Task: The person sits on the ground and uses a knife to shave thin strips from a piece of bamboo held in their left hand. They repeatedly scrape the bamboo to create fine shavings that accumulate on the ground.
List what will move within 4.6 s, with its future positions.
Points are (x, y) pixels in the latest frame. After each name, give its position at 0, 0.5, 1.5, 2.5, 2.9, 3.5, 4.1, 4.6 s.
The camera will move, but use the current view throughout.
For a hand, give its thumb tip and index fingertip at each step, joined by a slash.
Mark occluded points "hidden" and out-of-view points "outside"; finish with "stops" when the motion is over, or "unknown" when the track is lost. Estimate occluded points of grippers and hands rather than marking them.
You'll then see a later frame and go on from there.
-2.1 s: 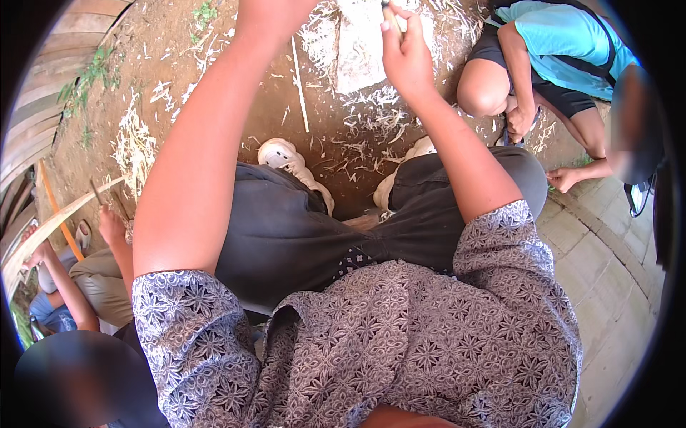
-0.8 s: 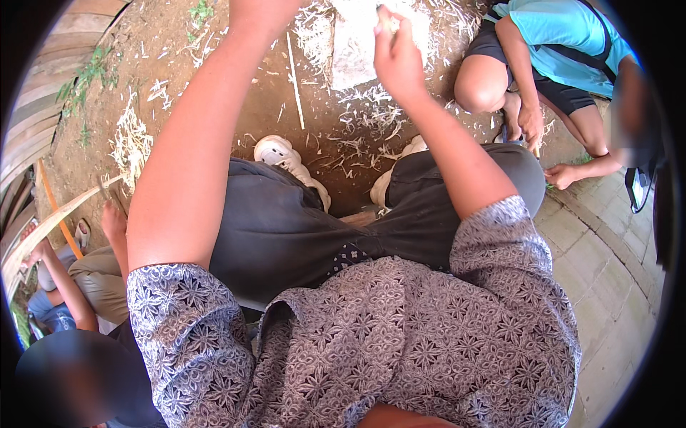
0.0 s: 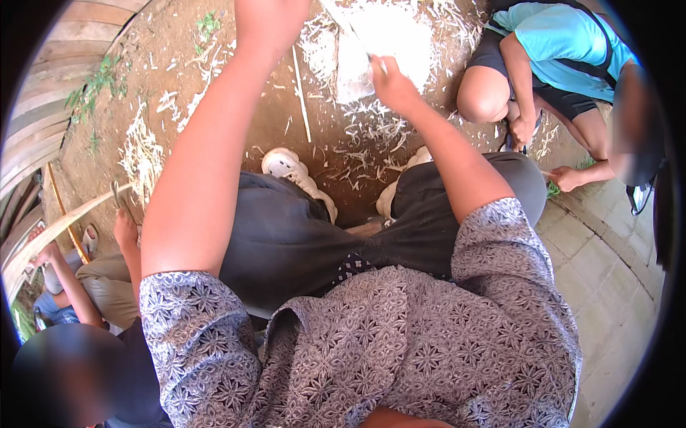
wooden-handled knife: (367, 53) (368, 49) (364, 50) (362, 47) (366, 53) (369, 8) (366, 27) (380, 2)
pale bamboo strip: (334, 15) (334, 11) (319, 6) (335, 12) (338, 13) (338, 13) (337, 13) (333, 11)
left hand: outside outside outside outside outside/(303, 1) (328, 2)/(307, 1) (320, 1)/(305, 2) (314, 2)/(303, 2)
right hand: (368, 65)/(374, 52) (378, 70)/(380, 57) (371, 70)/(375, 53) (370, 69)/(369, 47) (370, 58)/(375, 40) (375, 50)/(378, 34) (374, 49)/(377, 33) (380, 50)/(383, 38)

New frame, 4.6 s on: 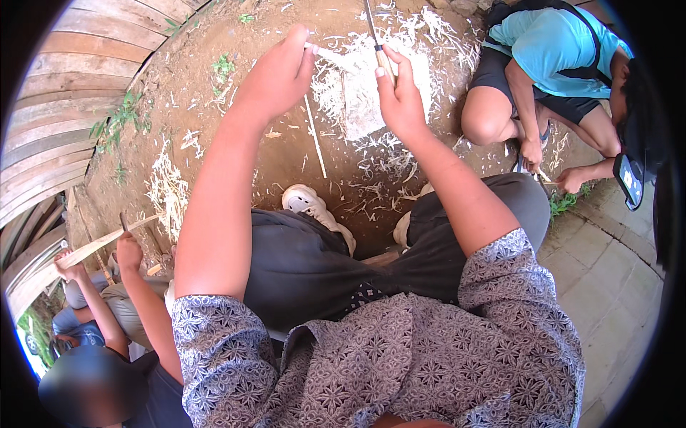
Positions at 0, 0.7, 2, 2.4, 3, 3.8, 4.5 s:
wooden-handled knife: (375, 39) (368, 41) (369, 87) (369, 10) (372, 15) (394, 22) (381, 24)
left hand: (312, 49)/(303, 50) (315, 45)/(300, 49) (309, 41)/(300, 45) (300, 42)/(293, 45) (301, 39)/(293, 46) (311, 39)/(300, 44) (315, 40)/(304, 45)
right hand: (380, 86)/(383, 74) (380, 85)/(381, 68) (376, 104)/(380, 88) (375, 49)/(379, 17) (377, 62)/(385, 21) (386, 59)/(397, 23) (373, 61)/(376, 33)

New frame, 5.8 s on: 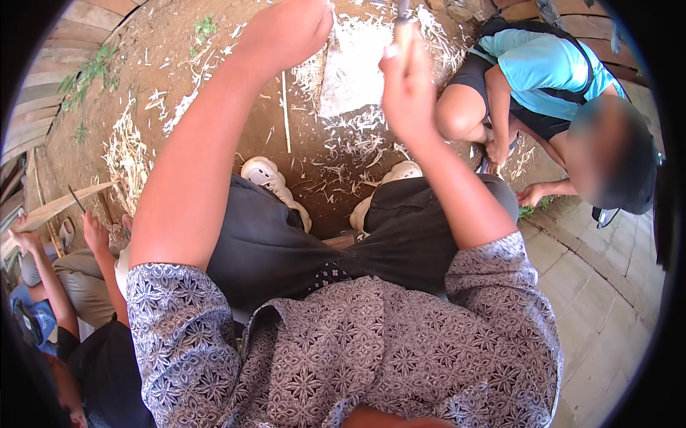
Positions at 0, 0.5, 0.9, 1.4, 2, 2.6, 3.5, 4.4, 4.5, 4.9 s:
wooden-handled knife: (403, 17) (367, 46) (355, 49) (385, 21) (351, 50) (384, 26) (358, 50) (354, 57) (358, 51) (378, 27)
left hand: (321, 11)/(308, 12) (326, 17)/(312, 18) outside (336, 6)/(325, 5) (329, 6)/(320, 5) (321, 4)/(309, 4) (325, 4)/(312, 5) stops
right hand: (374, 61)/(378, 40) (367, 65)/(374, 45) (361, 79)/(364, 65) (378, 64)/(381, 41) (356, 79)/(356, 81) (366, 60)/(374, 39) (364, 61)/(365, 53) (360, 61)/(366, 63) (360, 63)/(366, 67) (366, 59)/(367, 60)

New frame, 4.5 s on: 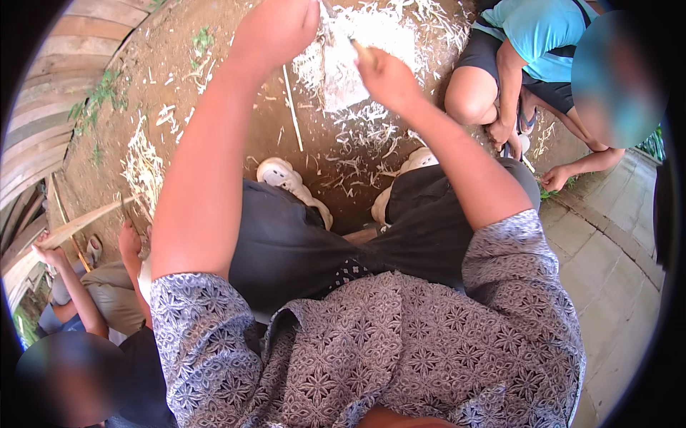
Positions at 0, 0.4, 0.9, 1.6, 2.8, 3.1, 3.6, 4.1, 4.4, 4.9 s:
wooden-handled knife: (352, 41) (366, 14) (348, 50) (358, 49) (347, 2) (349, 2) (351, 50) (345, 44) (343, 44) (376, 12)
left hand: (311, 1)/(299, 2) (307, 0)/(295, 2) outside/(298, 2) (308, 1)/(295, 4) (299, 1)/(288, 7) (301, 0)/(290, 5) outside/(288, 4) outside/(287, 4) outside/(290, 5) (321, 0)/(306, 4)
right hand: (354, 53)/(363, 55) (359, 48)/(363, 48) (357, 58)/(367, 61) (358, 52)/(369, 57) (358, 52)/(359, 30) (362, 53)/(365, 28) (362, 72)/(364, 57) (355, 53)/(355, 32) (357, 52)/(358, 28) (374, 39)/(370, 19)

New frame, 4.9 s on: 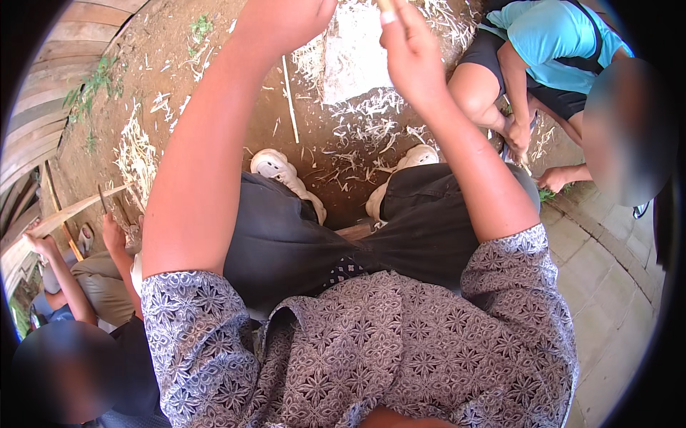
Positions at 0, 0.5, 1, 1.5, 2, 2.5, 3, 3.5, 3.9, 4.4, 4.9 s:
wooden-handled knife: (384, 4) (352, 40) (355, 23) (352, 32) (348, 40) (358, 21) (353, 30) (348, 39) (350, 41) (355, 18) outside
right hand: (379, 32)/(376, 12) (364, 47)/(364, 25) (364, 46)/(365, 25) (363, 35)/(363, 28) (358, 44)/(360, 40) (363, 44)/(364, 27) (373, 30)/(379, 4) (360, 49)/(362, 36) (362, 47)/(368, 22) (368, 43)/(370, 22) (384, 35)/(384, 16)

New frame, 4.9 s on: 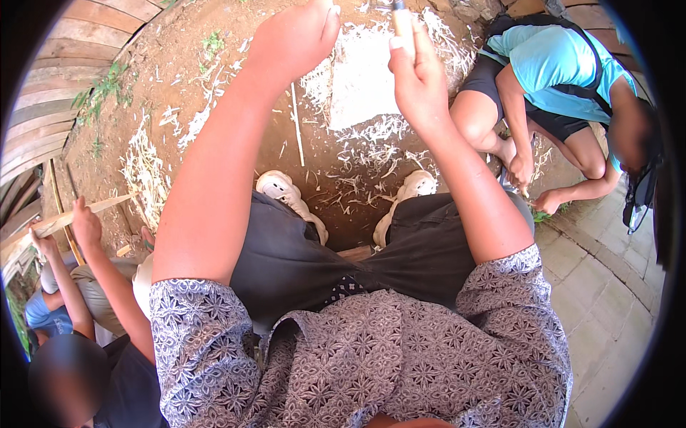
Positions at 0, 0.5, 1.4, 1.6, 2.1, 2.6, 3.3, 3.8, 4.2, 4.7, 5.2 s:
wooden-handled knife: (399, 7) (399, 18) (356, 71) (350, 70) (376, 57) (357, 76) (377, 61) (366, 24) (374, 37) (361, 52) (358, 35)
pale bamboo strip: (341, 30) (339, 33) (336, 33) (323, 38) (335, 45) (342, 44) (350, 36) (356, 43) (360, 47) (355, 46) (349, 42)
left hand: (331, 13)/(318, 19) (331, 14)/(314, 20) (321, 15)/(301, 24) (307, 22)/(289, 33) (321, 30)/(304, 25) (326, 25)/(315, 20) (335, 18)/(314, 24) (347, 24)/(323, 31) (348, 22)/(323, 33) stops
right hand: (390, 65)/(390, 45) (386, 65)/(388, 43) (365, 99)/(365, 83) (357, 92)/(356, 84) (378, 75)/(378, 58) (365, 93)/(364, 85) (382, 78)/(378, 71) (377, 72)/(374, 39) (379, 74)/(376, 45) (371, 82)/(370, 59) (368, 80)/(364, 55)

